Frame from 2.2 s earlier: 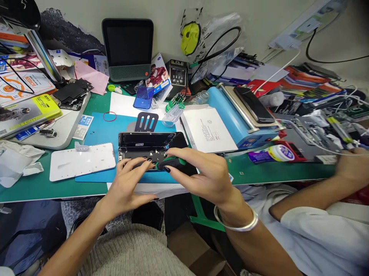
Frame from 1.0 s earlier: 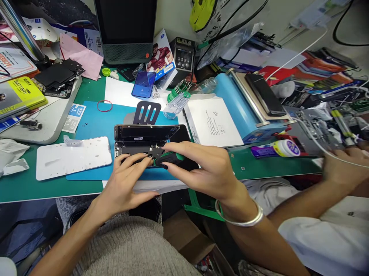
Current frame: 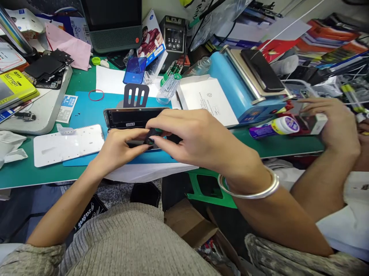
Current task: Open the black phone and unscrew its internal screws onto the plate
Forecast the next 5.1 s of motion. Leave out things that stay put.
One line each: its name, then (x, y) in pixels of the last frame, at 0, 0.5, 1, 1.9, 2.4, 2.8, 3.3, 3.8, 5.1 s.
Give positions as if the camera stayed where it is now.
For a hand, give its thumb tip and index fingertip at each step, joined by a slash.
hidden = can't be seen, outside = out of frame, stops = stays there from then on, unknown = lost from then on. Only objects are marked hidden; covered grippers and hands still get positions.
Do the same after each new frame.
green and black screwdriver: (153, 136) (153, 135) (154, 136) (159, 135) (156, 136) (162, 133) (163, 132) (158, 150) (163, 163)
black phone with loose screen: (134, 125) (135, 125) (135, 125) (137, 126) (138, 126) (142, 127) (145, 130) (136, 133) (141, 125)
left hand: (147, 145)/(153, 138) (147, 143)/(154, 138) (148, 144)/(154, 138) (151, 144)/(157, 140) (150, 146)/(156, 138) (152, 148)/(160, 128) (109, 115)/(112, 111) (109, 148)/(114, 147) (107, 150)/(105, 135)
right hand: (156, 134)/(150, 135) (154, 134)/(147, 133) (155, 135)/(151, 136) (152, 138)/(155, 133) (157, 135)/(158, 129) (149, 130)/(160, 130) (142, 128)/(169, 136) (155, 143)/(178, 155) (166, 160)/(184, 180)

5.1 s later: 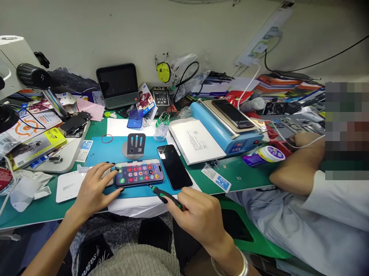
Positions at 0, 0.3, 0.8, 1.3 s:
green and black screwdriver: (165, 196) (165, 197) (167, 187) (159, 184)
left hand: (119, 185)/(118, 172) (126, 185)/(127, 171) (138, 189)/(139, 180) (129, 184)/(132, 161)
right hand: (166, 194)/(185, 213) (167, 194)/(184, 212) (168, 191)/(183, 208) (156, 176)/(173, 189)

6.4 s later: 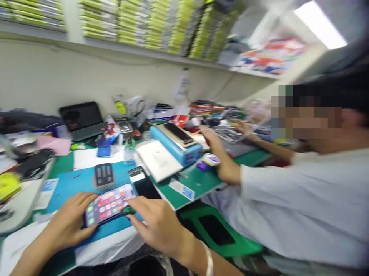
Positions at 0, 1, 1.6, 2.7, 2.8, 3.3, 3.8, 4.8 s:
black phone with loose screen: (111, 205) (99, 210) (99, 210) (104, 211) (105, 212) (105, 212) (101, 213) (97, 212)
left hand: (95, 221)/(100, 199) (102, 245)/(103, 230) (91, 195)/(89, 174) (95, 224)/(89, 209) (92, 233)/(90, 214) (91, 230)/(91, 213) (89, 218)/(88, 208) (89, 202)/(88, 204)

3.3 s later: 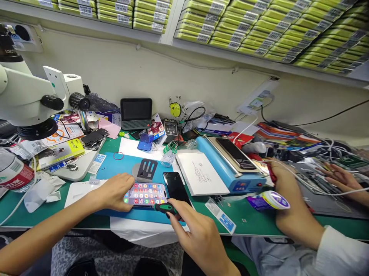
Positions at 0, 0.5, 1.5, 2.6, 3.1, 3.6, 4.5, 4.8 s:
green and black screwdriver: (164, 208) (164, 209) (163, 200) (161, 201) (149, 199) (157, 203) (155, 202) (154, 203)
left hand: (129, 203)/(132, 190) (132, 193)/(132, 185) (135, 181)/(132, 181) stops
right hand: (173, 212)/(167, 202) (173, 212)/(169, 200) (171, 202)/(166, 192) (170, 203)/(165, 193) (154, 199)/(148, 191) (159, 190)/(176, 202) (160, 196)/(158, 194) (160, 195)/(158, 194)

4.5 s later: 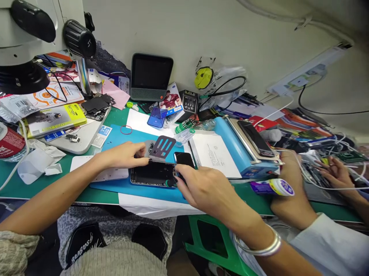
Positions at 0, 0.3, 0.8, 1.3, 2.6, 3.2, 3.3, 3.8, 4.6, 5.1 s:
left hand: (150, 161)/(144, 159) (148, 160)/(143, 158) (148, 162)/(143, 159) (149, 162)/(144, 158) (149, 162)/(144, 158) (148, 160)/(143, 158) (148, 161)/(144, 158) (148, 160)/(144, 157) (146, 171)/(144, 159) (146, 177)/(145, 162)

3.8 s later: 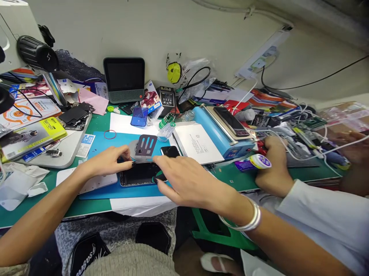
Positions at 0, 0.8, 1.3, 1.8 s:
left hand: (133, 163)/(130, 161) (133, 175)/(131, 163) (134, 180)/(132, 166) (133, 180)/(132, 165)

